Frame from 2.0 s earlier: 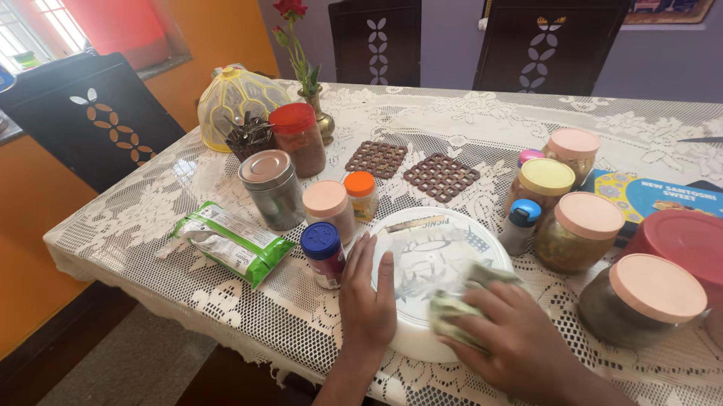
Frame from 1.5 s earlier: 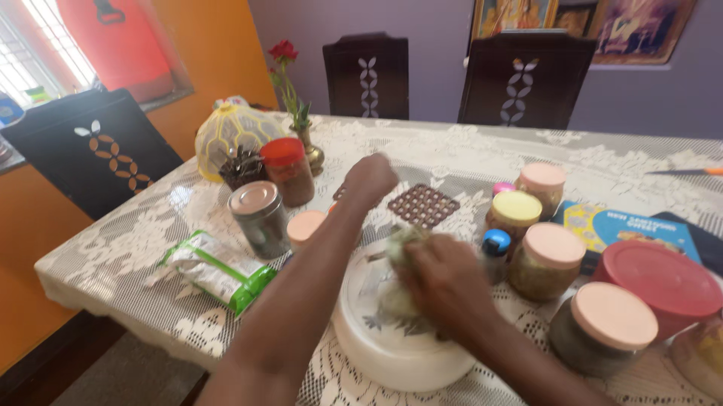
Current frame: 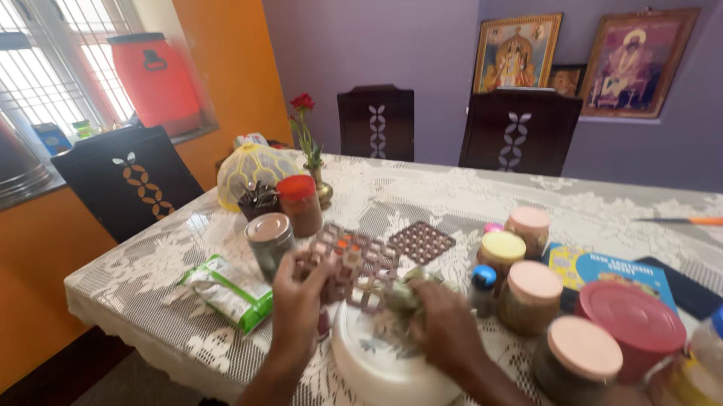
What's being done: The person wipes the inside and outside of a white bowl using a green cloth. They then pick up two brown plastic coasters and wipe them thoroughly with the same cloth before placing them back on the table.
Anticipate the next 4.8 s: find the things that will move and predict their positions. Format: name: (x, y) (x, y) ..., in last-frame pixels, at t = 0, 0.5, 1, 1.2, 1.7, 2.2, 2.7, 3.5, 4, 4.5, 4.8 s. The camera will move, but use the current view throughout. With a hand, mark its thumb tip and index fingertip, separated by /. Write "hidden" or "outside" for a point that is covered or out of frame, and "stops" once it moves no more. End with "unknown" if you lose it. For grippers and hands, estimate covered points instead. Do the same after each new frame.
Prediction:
green cloth: (409, 298) (420, 276) (386, 292) (401, 288) (383, 297) (377, 296) (396, 273) (351, 281) (417, 280) (411, 286) (425, 296)
brown plastic lattice coaster: (354, 266) (402, 321) (396, 327) (391, 332) (408, 276) (410, 278) (411, 345) (453, 283) (477, 309) (465, 327) (495, 299)
left hand: (333, 262)/(325, 256) (373, 272)/(392, 280) (366, 279)/(391, 276) (372, 281)/(397, 278) (365, 276)/(394, 273) (361, 272)/(397, 274) (371, 272)/(401, 268) (332, 264)/(328, 249) (411, 277)/(421, 265) (413, 285)/(424, 292) (424, 292)/(430, 287)
right hand: (413, 319)/(413, 288) (427, 299)/(429, 263) (405, 300)/(397, 273) (401, 303)/(395, 272) (386, 317)/(379, 288) (386, 316)/(376, 285) (401, 278)/(415, 250) (467, 295)/(465, 285) (472, 294)/(477, 283) (456, 306)/(458, 305) (492, 283)/(498, 271)

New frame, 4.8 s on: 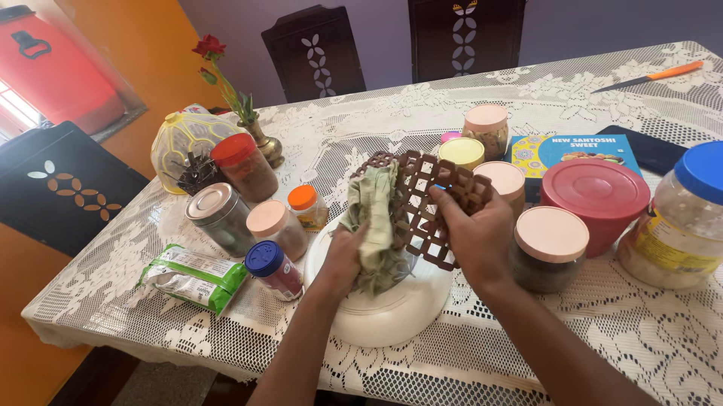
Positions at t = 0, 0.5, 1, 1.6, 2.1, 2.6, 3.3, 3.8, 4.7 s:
green cloth: (376, 226) (374, 231) (373, 229) (380, 238) (362, 248) (340, 244) (346, 228) (311, 219) (356, 243)
brown plastic lattice coaster: (438, 210) (437, 219) (422, 228) (436, 207) (406, 224) (381, 222) (361, 232) (375, 219) (394, 250)
left hand: (373, 222)/(381, 215) (364, 216)/(375, 220) (360, 214)/(374, 222) (372, 220)/(385, 213) (345, 210)/(378, 208) (348, 208)/(357, 203) (328, 207)/(361, 206) (285, 217)/(296, 192) (319, 213)/(337, 202)
right hand: (434, 194)/(439, 180) (422, 204)/(422, 191) (412, 212)/(416, 201) (431, 195)/(434, 179) (410, 206)/(415, 196) (400, 224)/(400, 203) (361, 274)/(345, 224) (398, 222)/(392, 200) (446, 182)/(427, 215)

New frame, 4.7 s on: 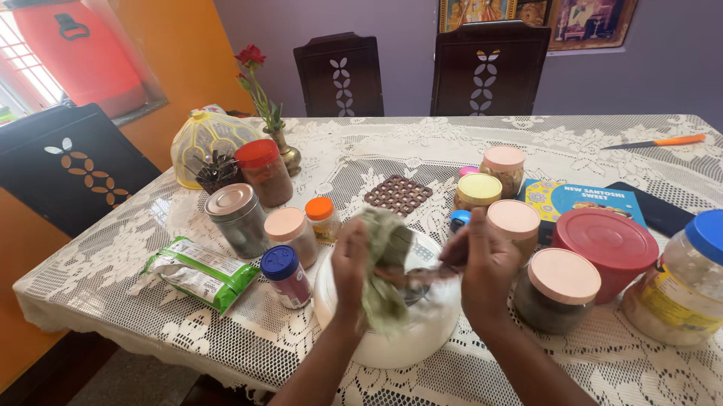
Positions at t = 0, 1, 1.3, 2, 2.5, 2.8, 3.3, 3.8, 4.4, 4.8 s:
green cloth: (383, 262) (415, 258) (379, 228) (375, 229) (383, 232) (381, 234) (381, 238) (376, 243) (377, 244) (386, 247)
brown plastic lattice coaster: (420, 274) (466, 196) (443, 210) (456, 204) (466, 199) (445, 215) (436, 226) (427, 223) (424, 244) (451, 209)
left hand: (352, 228)/(368, 219) (407, 258)/(402, 226) (352, 196)/(366, 192) (367, 211)/(370, 193) (369, 212)/(383, 209) (368, 206)/(390, 207) (390, 213)/(390, 204) (391, 221)/(389, 206) (369, 200)/(386, 210) (377, 203)/(397, 216)
right hand: (480, 216)/(456, 244) (471, 209)/(487, 201) (453, 220)/(459, 204) (458, 218)/(468, 203) (467, 214)/(477, 198) (447, 226)/(457, 208) (432, 240)/(436, 220) (463, 215)/(477, 198) (425, 249)/(421, 235) (457, 215)/(459, 201)

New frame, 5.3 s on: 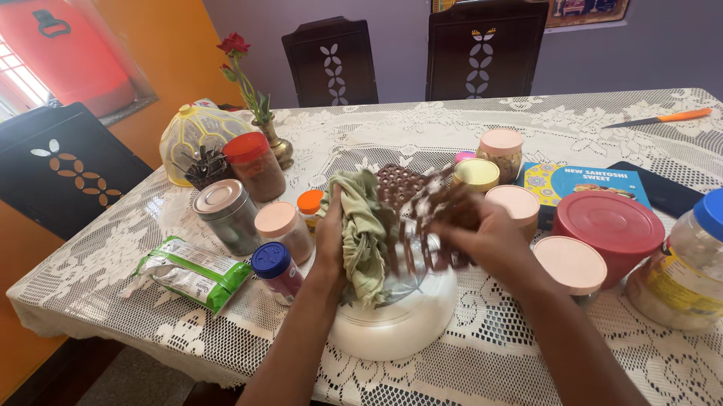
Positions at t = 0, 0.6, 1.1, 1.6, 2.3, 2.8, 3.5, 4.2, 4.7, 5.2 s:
green cloth: (364, 231) (376, 277) (356, 216) (358, 215) (396, 204) (342, 217) (384, 289) (442, 227) (353, 235) (374, 219)
brown plastic lattice coaster: (429, 223) (368, 238) (368, 238) (363, 238) (357, 228) (413, 213) (395, 226) (361, 210) (384, 288) (380, 267)
left hand: (338, 185)/(364, 194) (358, 200)/(388, 200) (334, 209)/(361, 201) (345, 208)/(364, 197) (359, 208)/(376, 198) (315, 197)/(328, 185) (360, 211)/(399, 215) (336, 211)/(336, 194) (374, 253)/(372, 245) (364, 247)/(363, 235)
right hand: (437, 230)/(436, 212) (381, 276)/(359, 233) (377, 274)/(350, 236) (376, 276)/(355, 229) (361, 273)/(351, 224) (431, 213)/(422, 205) (418, 216)/(441, 194) (449, 210)/(421, 212) (362, 244)/(361, 197) (366, 226)/(387, 205)

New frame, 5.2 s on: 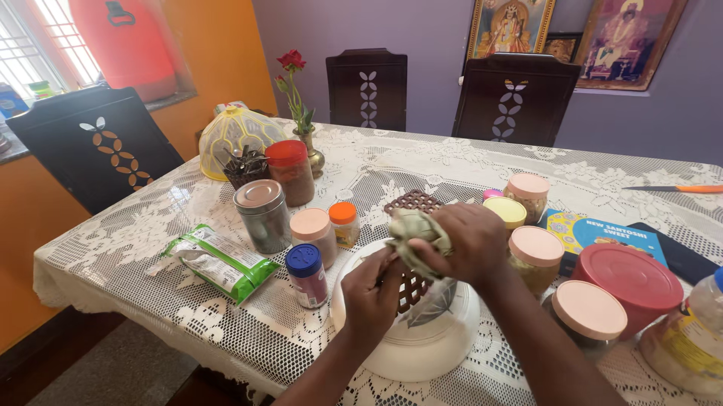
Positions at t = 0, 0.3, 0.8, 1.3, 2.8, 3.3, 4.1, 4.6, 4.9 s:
green cloth: (416, 237) (446, 200) (437, 205) (444, 214) (455, 214) (432, 222) (419, 238) (502, 184) (447, 194)
brown plastic lattice coaster: (411, 284) (414, 266) (420, 270) (419, 272) (394, 261) (422, 266) (423, 243) (424, 228) (421, 237)
left hand: (399, 263)/(399, 251) (399, 258)/(399, 247) (403, 254)/(401, 246) (401, 254)/(401, 247) (352, 258)/(358, 249) (431, 266)/(431, 249) (430, 259)/(422, 250) (411, 228)/(414, 213) (413, 230)/(418, 220)
right hand: (408, 242)/(428, 226) (442, 191)/(456, 190) (434, 204)/(451, 202) (440, 207)/(458, 210) (498, 173)/(454, 180) (419, 233)/(448, 213) (409, 233)/(432, 214) (540, 146)/(505, 153) (458, 183)/(450, 200)

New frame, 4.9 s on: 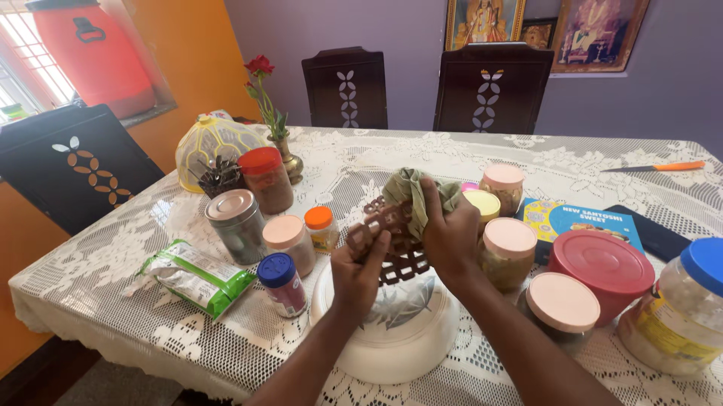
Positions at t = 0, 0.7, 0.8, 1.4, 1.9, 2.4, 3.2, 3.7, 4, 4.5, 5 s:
green cloth: (416, 197) (366, 240) (367, 225) (393, 204) (368, 235) (349, 270) (345, 274) (352, 252) (354, 251) (341, 265) (336, 273)
brown plastic lattice coaster: (392, 242) (358, 200) (368, 192) (377, 236) (371, 266) (343, 293) (341, 296) (357, 291) (355, 284) (350, 294) (367, 252)
left hand: (383, 236)/(388, 225) (329, 218)/(355, 214) (332, 223)/(358, 212) (356, 213)/(385, 217) (337, 234)/(366, 220) (326, 275)/(358, 255) (324, 277)/(351, 257) (333, 275)/(358, 257) stops
right hand: (425, 186)/(421, 202) (357, 279)/(352, 247) (373, 256)/(367, 232) (392, 229)/(401, 197) (362, 255)/(371, 218) (345, 288)/(352, 265) (346, 288)/(351, 272) (351, 270)/(362, 247) (353, 256)/(359, 245) (346, 288)/(340, 256) (338, 291)/(335, 263)

